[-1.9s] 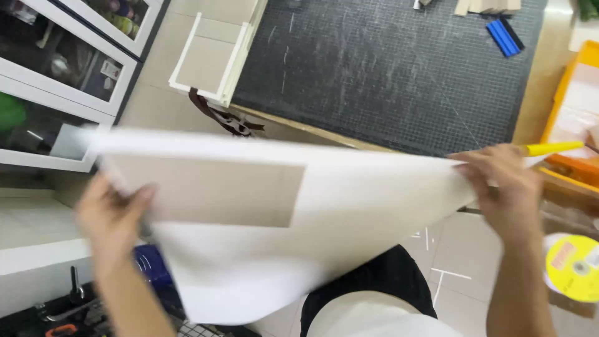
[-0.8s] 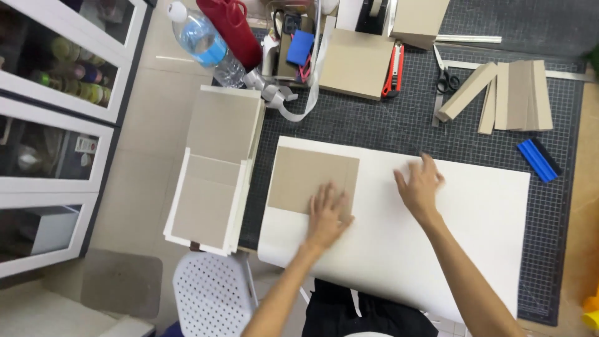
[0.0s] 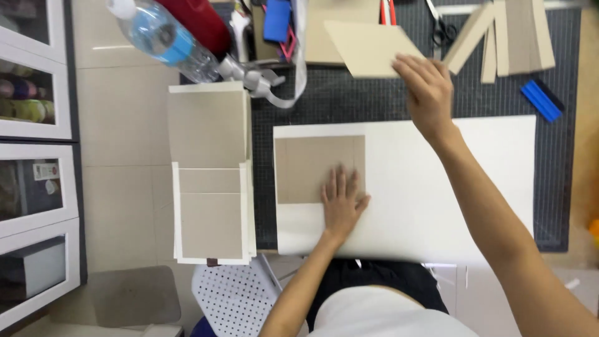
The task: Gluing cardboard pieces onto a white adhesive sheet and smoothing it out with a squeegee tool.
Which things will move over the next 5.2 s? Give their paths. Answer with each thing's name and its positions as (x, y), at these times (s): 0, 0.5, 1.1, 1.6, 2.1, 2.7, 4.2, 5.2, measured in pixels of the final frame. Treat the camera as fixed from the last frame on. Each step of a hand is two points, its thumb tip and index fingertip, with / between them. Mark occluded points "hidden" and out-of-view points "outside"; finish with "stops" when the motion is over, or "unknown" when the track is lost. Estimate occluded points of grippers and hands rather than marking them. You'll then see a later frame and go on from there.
square cardboard piece: (374, 50) (411, 165) stops
narrow cardboard strip: hidden hidden hidden hidden (477, 32) (432, 155) (375, 168) (375, 169)
narrow cardboard strip: hidden hidden hidden hidden (480, 33) (433, 155) (457, 164) (454, 164)
left hand: (370, 197)/(355, 171) (388, 204)/(378, 176) (393, 203)/(380, 175) (394, 198)/(385, 171) (394, 198)/(385, 171) (427, 201)/(408, 171) (385, 203)/(383, 187) (384, 203)/(384, 189)
right hand: (412, 70)/(394, 64) (421, 203)/(411, 191) (471, 78)/(483, 71) (476, 33)/(482, 37) (461, 38)/(472, 42) (435, 169)/(433, 156) (461, 175)/(463, 162) (464, 176)/(466, 160)

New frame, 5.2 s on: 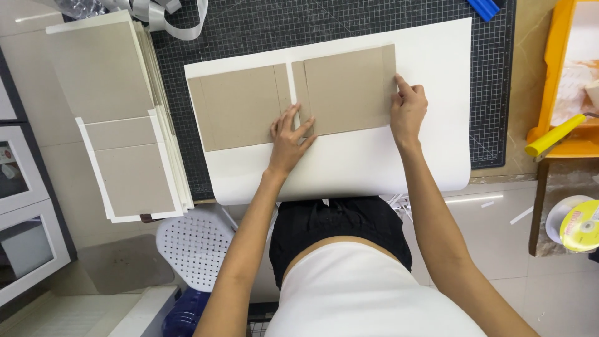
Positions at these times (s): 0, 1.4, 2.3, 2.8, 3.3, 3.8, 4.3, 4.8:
left hand: (317, 135)/(314, 120) (317, 136)/(316, 121) (311, 109)/(318, 71) (318, 133)/(320, 68) stops
right hand: (400, 96)/(401, 77) (387, 99)/(396, 79) (383, 104)/(385, 51) (387, 100)/(404, 54) (390, 98)/(403, 64) (398, 96)/(404, 62) (391, 92)/(404, 68) (389, 86)/(400, 69)

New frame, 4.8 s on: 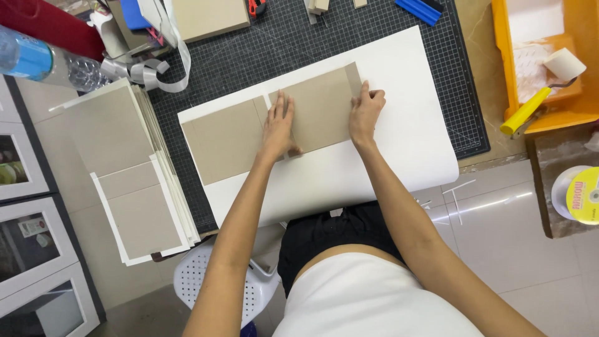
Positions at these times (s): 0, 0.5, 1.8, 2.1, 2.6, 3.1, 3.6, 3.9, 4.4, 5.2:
glue roller with yellow handle: (544, 92) (544, 92) (564, 94) (589, 52) (574, 92) (577, 53) (556, 56) (595, 88) (389, 96) (365, 96)
left hand: (300, 155)/(292, 98) (300, 154)/(293, 98) (503, 133)/(518, 120) (516, 128)/(525, 124) (520, 124)/(526, 123) (513, 130)/(522, 125) (524, 123)/(542, 112) (389, 126)/(360, 119) (327, 144)/(303, 140) (367, 135)/(314, 133)
right hand: (358, 100)/(364, 83) (355, 98)/(365, 82) (538, 119)/(559, 98) (570, 86)/(586, 57) (571, 110)/(562, 94) (586, 69)/(573, 54) (562, 74)/(563, 59) outside (381, 127)/(383, 114) (369, 120)/(373, 107)

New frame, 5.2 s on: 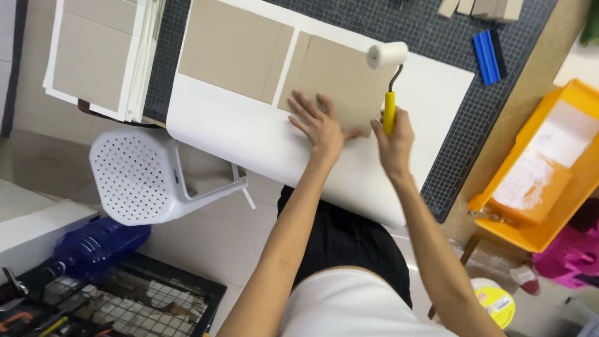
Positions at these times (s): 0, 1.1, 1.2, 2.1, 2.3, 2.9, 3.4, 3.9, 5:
glue roller with yellow handle: (390, 94) (351, 45) (348, 43) (372, 57) (398, 50) (383, 81) (356, 143) (351, 142) (334, 70)
left hand: (364, 134)/(320, 97) (364, 131)/(322, 94) (365, 131)/(324, 95) (361, 133)/(322, 93) (360, 132)/(322, 93) (324, 102)/(314, 84) (346, 131)/(322, 92) (293, 121)/(303, 106) (292, 117)/(299, 101)
right hand: (376, 120)/(389, 111) (371, 50)/(354, 47) (369, 47)/(350, 45) (390, 66)/(373, 58) (406, 73)/(403, 52) (380, 96)/(384, 85) (349, 162)/(353, 150) (342, 160)/(347, 148) (326, 86)/(332, 75)

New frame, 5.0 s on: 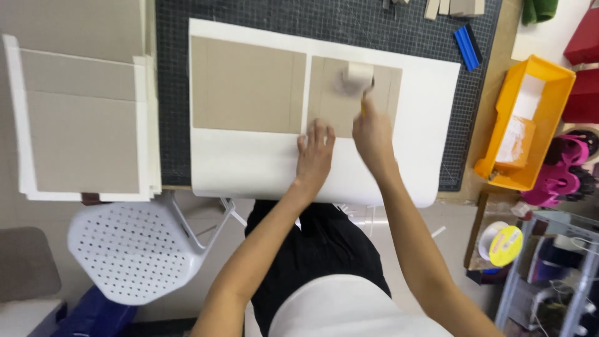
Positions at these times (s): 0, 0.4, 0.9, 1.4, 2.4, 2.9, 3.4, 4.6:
glue roller with yellow handle: (365, 96) (340, 123) (332, 96) (327, 151) (407, 147) (387, 131) (365, 135) (355, 130)
left hand: (324, 146)/(329, 130) (320, 149)/(324, 138) (319, 151)/(326, 138) (299, 89)/(313, 83) (329, 86)/(335, 99) (323, 87)/(332, 97) (322, 86)/(328, 91) (326, 84)/(334, 94)
right hand: (361, 113)/(362, 101) (342, 140)/(341, 130) (333, 113)/(330, 102) (326, 169)/(327, 155) (420, 165)/(408, 146) (407, 145)/(387, 129) (383, 148)/(366, 136) (373, 144)/(355, 132)

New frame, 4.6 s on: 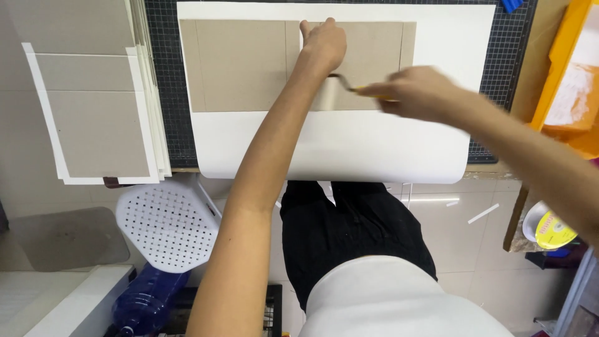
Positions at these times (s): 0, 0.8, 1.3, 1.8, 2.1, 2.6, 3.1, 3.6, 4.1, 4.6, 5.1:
glue roller with yellow handle: (356, 91) (384, 80) (348, 69) (340, 89) (374, 100) (345, 100) (349, 93) (370, 76) (393, 70) (360, 61) (350, 40)
left hand: (326, 42)/(338, 53) (324, 38)/(336, 48) (329, 40)/(336, 43) (328, 41)/(335, 51) (329, 43)/(334, 46) (325, 43)/(335, 54) (321, 43)/(333, 55) (324, 40)/(331, 52) (311, 42)/(326, 52) (317, 127)/(320, 110) (312, 130)/(318, 105)
right hand: (377, 105)/(357, 93) (406, 89)/(391, 77) (371, 75)/(351, 72) (365, 92)/(343, 91) (394, 110)/(372, 98) (365, 103)/(348, 100) (371, 93)/(353, 94) (391, 83)/(370, 75) (415, 79)/(397, 71) (380, 73)/(364, 64) (374, 42)/(354, 39)

